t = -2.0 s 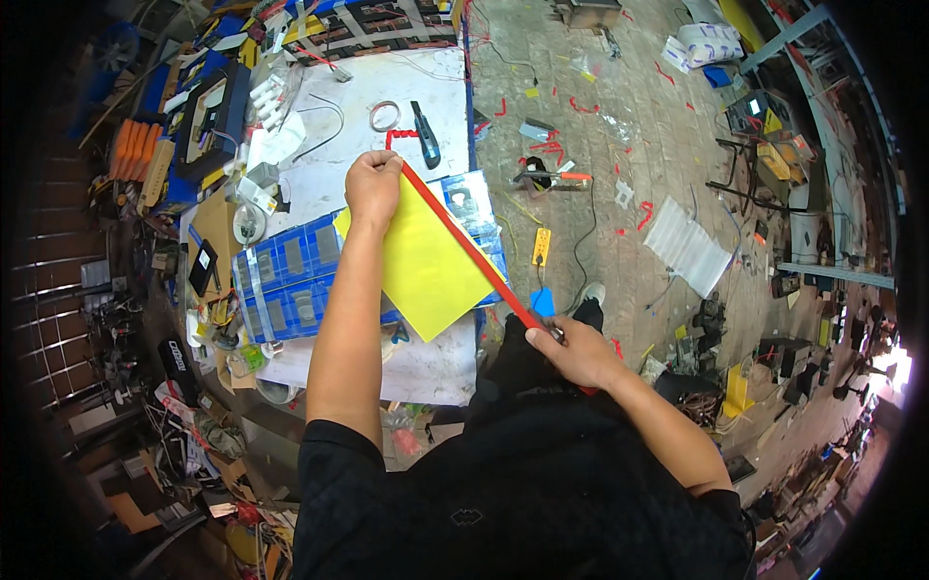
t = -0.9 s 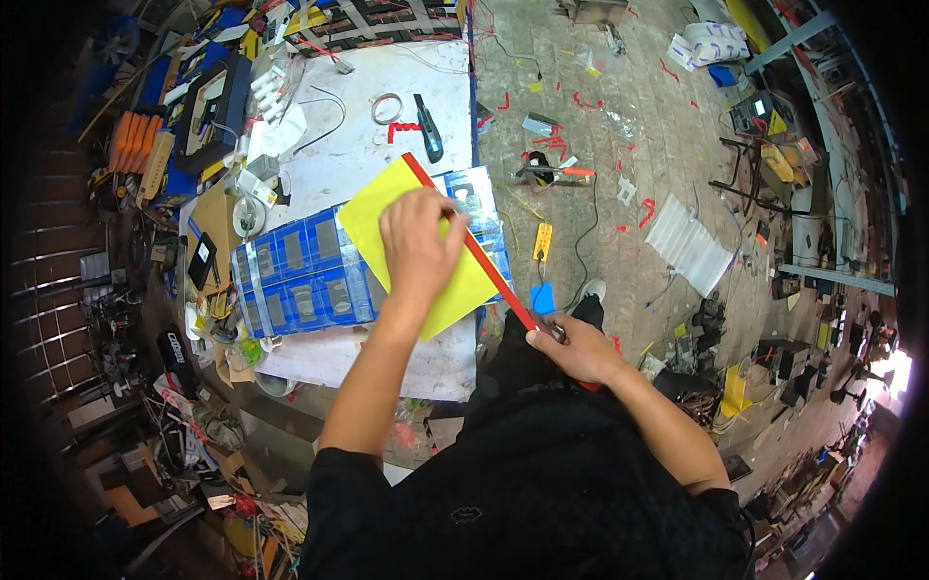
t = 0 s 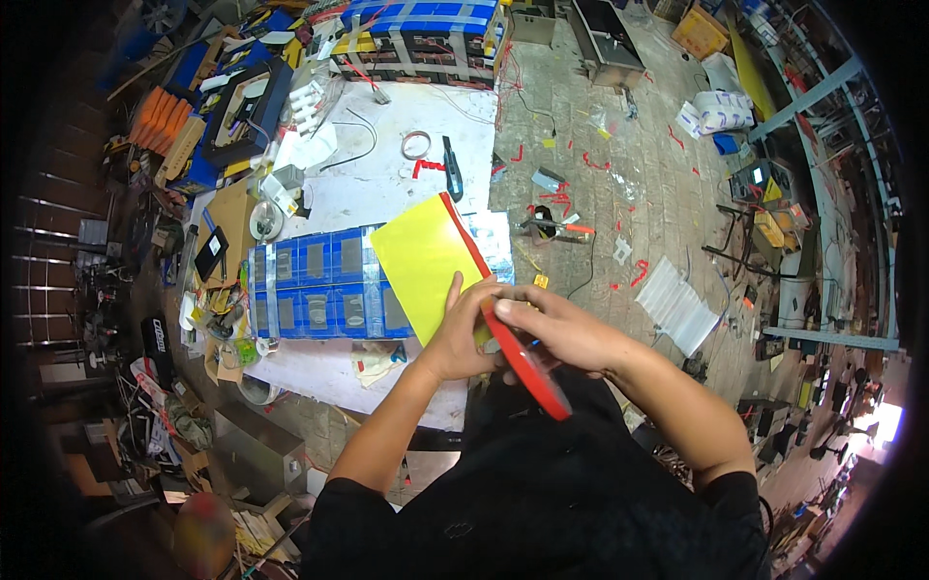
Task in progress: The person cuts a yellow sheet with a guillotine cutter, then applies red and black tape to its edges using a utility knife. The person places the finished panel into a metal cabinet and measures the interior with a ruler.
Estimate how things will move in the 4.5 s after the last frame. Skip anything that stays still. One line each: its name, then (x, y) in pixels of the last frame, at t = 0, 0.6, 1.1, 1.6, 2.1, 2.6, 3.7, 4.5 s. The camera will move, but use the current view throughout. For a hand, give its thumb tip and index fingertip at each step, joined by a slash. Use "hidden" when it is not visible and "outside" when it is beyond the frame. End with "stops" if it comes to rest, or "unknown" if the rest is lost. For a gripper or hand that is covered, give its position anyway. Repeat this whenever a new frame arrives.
yellow sheet: (431, 265) (431, 249) (437, 254) (441, 244) (442, 261) (435, 282) (401, 287) (454, 280)
red and black tape roll: (528, 365) (459, 341) (448, 339) (445, 317) (415, 303) (536, 309) (652, 281) (638, 308)
blue and black utility knife: (451, 170) (451, 167) (511, 156) (546, 305) (579, 355) (587, 268) (727, 239) (735, 294)
left hand: (508, 340)/(502, 294) (484, 307)/(477, 283) (477, 297)/(472, 281) (469, 285)/(477, 268) (430, 275)/(460, 270) (515, 296)/(496, 290) (393, 363)/(378, 342) (450, 232)/(445, 239)
right hand: (501, 306)/(499, 304) (445, 187)/(470, 168) (513, 180)/(517, 182) (563, 315)/(561, 304) (604, 348)/(597, 339) (581, 300)/(579, 294) (723, 293)/(663, 262) (700, 368)/(659, 317)

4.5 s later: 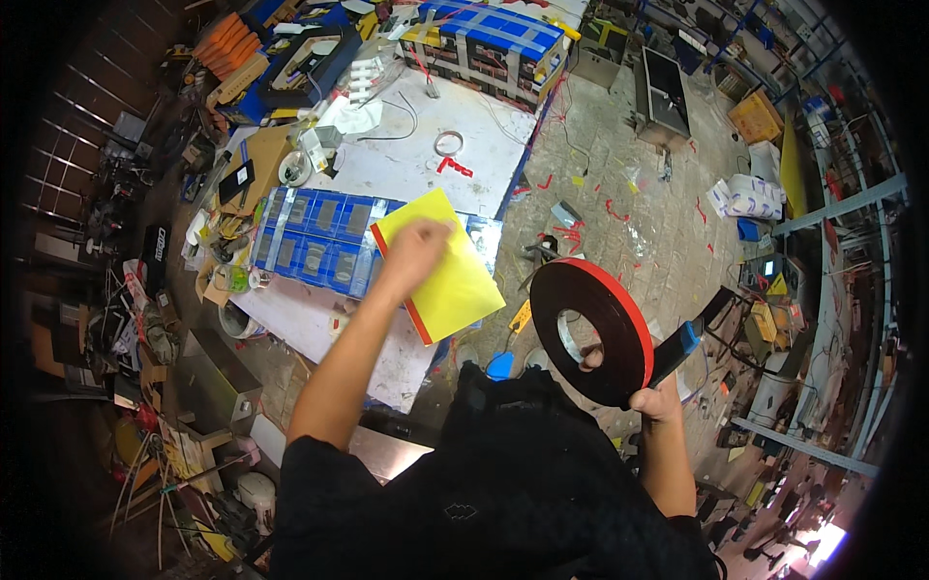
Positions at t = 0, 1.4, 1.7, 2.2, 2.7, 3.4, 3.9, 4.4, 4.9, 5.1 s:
red and black tape roll: (588, 333) (549, 391) (543, 389) (539, 388) (541, 388) (540, 388) (539, 387) (540, 387) (546, 386) (549, 386)
blue and black utility knife: (682, 344) (549, 336) (546, 328) (544, 327) (546, 328) (546, 331) (545, 331) (545, 332) (551, 329) (554, 328)
left hand: (447, 224)/(442, 230) (430, 197)/(424, 199) (433, 188)/(427, 190) (431, 190)/(423, 191) (432, 190)/(423, 192) (430, 189)/(421, 184) (447, 217)/(438, 203) (466, 257)/(447, 234) (481, 292)/(464, 248) (489, 302)/(483, 284)
right hand: (631, 404)/(607, 349) (536, 384)/(547, 382) (524, 371)/(535, 378) (520, 367)/(529, 372) stops

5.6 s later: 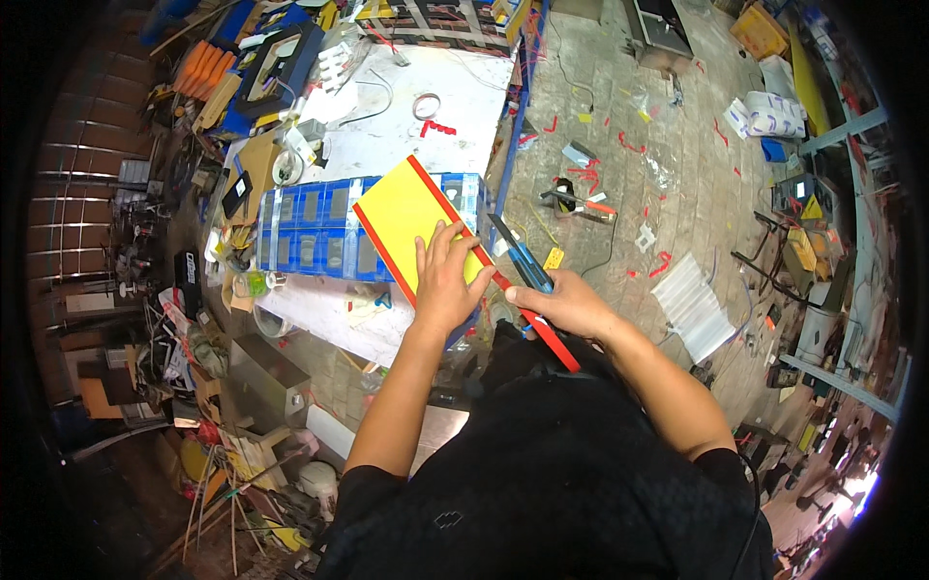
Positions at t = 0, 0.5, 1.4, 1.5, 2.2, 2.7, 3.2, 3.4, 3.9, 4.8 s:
yellow sheet: (418, 232) (418, 232) (419, 223) (417, 217) (418, 224) (429, 232) (429, 232) (429, 232) (452, 250) (536, 290)
red and black tape roll: (549, 332) (533, 324) (464, 296) (457, 285) (381, 273) (395, 349) (394, 332) (382, 329) stops
blue and black utility knife: (524, 260) (508, 249) (530, 253) (530, 251) (599, 242) (521, 173) (422, 153) stops
left hand: (488, 270)/(476, 244) (501, 305)/(492, 263) (472, 273)/(463, 243) (468, 263)/(462, 241) (392, 251)/(424, 243) (396, 360)/(408, 374) (393, 348)/(396, 366) (404, 328)/(407, 336) (466, 326)/(461, 323) (426, 260)/(466, 248)
right hand: (512, 296)/(525, 310) (500, 269)/(512, 289) (532, 273)/(543, 263) (532, 274)/(539, 262) (598, 254)/(600, 258) (545, 187)/(549, 191) (488, 145)/(497, 143) (516, 170)/(520, 184) (529, 228)/(528, 233) (595, 191)/(582, 207)

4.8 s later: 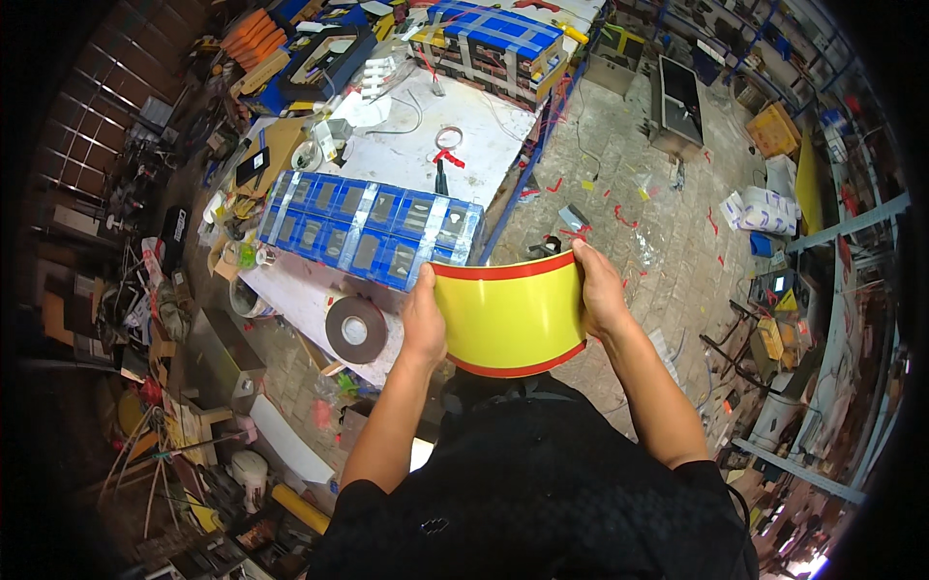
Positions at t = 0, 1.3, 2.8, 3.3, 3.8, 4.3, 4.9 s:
yellow sheet: (509, 318) (421, 261) (422, 261) (416, 262) (419, 267) (424, 285) (422, 284)
blue and black utility knife: (441, 180) (441, 180) (441, 180) (451, 175) (450, 181) (490, 255) (490, 270)
left hand: (420, 267)/(457, 266) (440, 240)/(406, 208) (408, 230)/(409, 207) (418, 233)/(426, 213) (437, 226)/(416, 200) (459, 264)/(456, 226) (462, 264)/(460, 226)
right hand: (580, 241)/(566, 253) (495, 257)/(503, 284) (456, 193)/(470, 185) (461, 200)/(464, 187) (454, 196)/(475, 205) (477, 245)/(485, 265) (478, 244)/(482, 266)

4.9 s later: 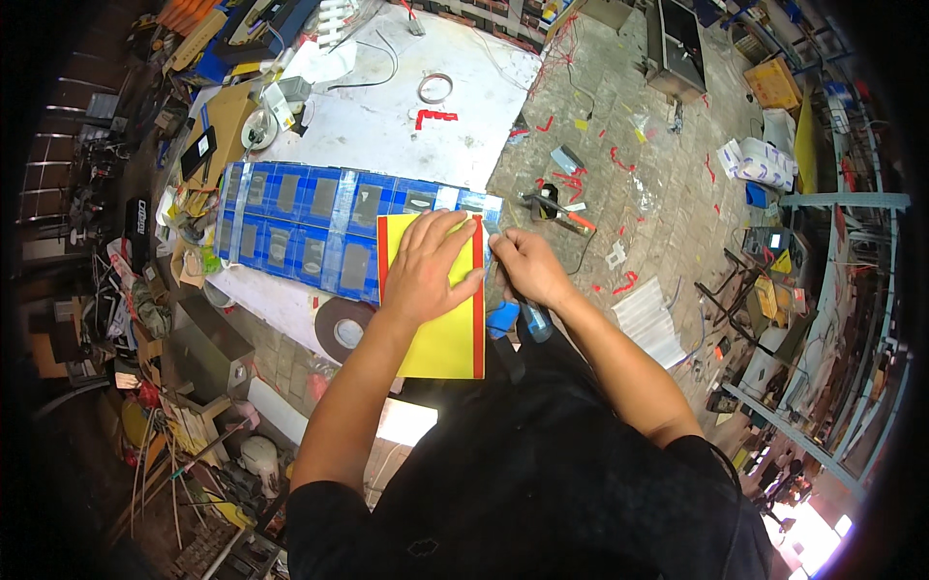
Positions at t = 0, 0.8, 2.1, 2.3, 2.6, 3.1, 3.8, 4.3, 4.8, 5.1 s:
blue and black utility knife: (524, 294) (526, 283) (540, 271) (539, 267) (538, 265) (538, 266) (531, 267) (516, 229) (496, 226) (496, 226)
left hand: (478, 270)/(473, 224) (479, 270)/(476, 238) (478, 278)/(474, 254) (476, 277)/(474, 251) (477, 277)/(474, 252) (478, 274)/(474, 251) (476, 275)/(466, 254) (476, 271)/(457, 235) stops
right hand: (493, 238)/(499, 264) (493, 234)/(504, 260) (493, 234)/(504, 258) (492, 232)/(503, 255) (490, 233)/(507, 256) (490, 231)/(508, 256) (496, 245)/(514, 269) (497, 235)/(495, 222) (485, 231)/(479, 218) (488, 229)/(486, 219)

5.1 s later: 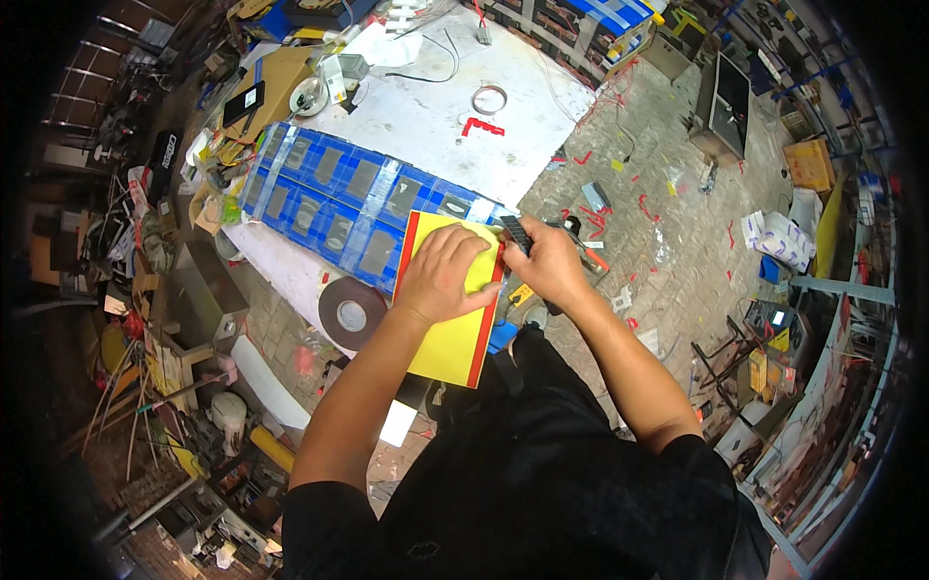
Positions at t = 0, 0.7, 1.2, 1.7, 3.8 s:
blue and black utility knife: (525, 246) (508, 235) (597, 312) (578, 369) (501, 305)
left hand: (494, 282)/(485, 245) (486, 284)/(480, 246) (478, 283)/(472, 249) (469, 282)/(475, 247) unknown
right hand: (513, 247)/(513, 237) (503, 242)/(511, 234) (589, 276)/(587, 288) (584, 339)/(579, 345) (492, 302)/(501, 310)

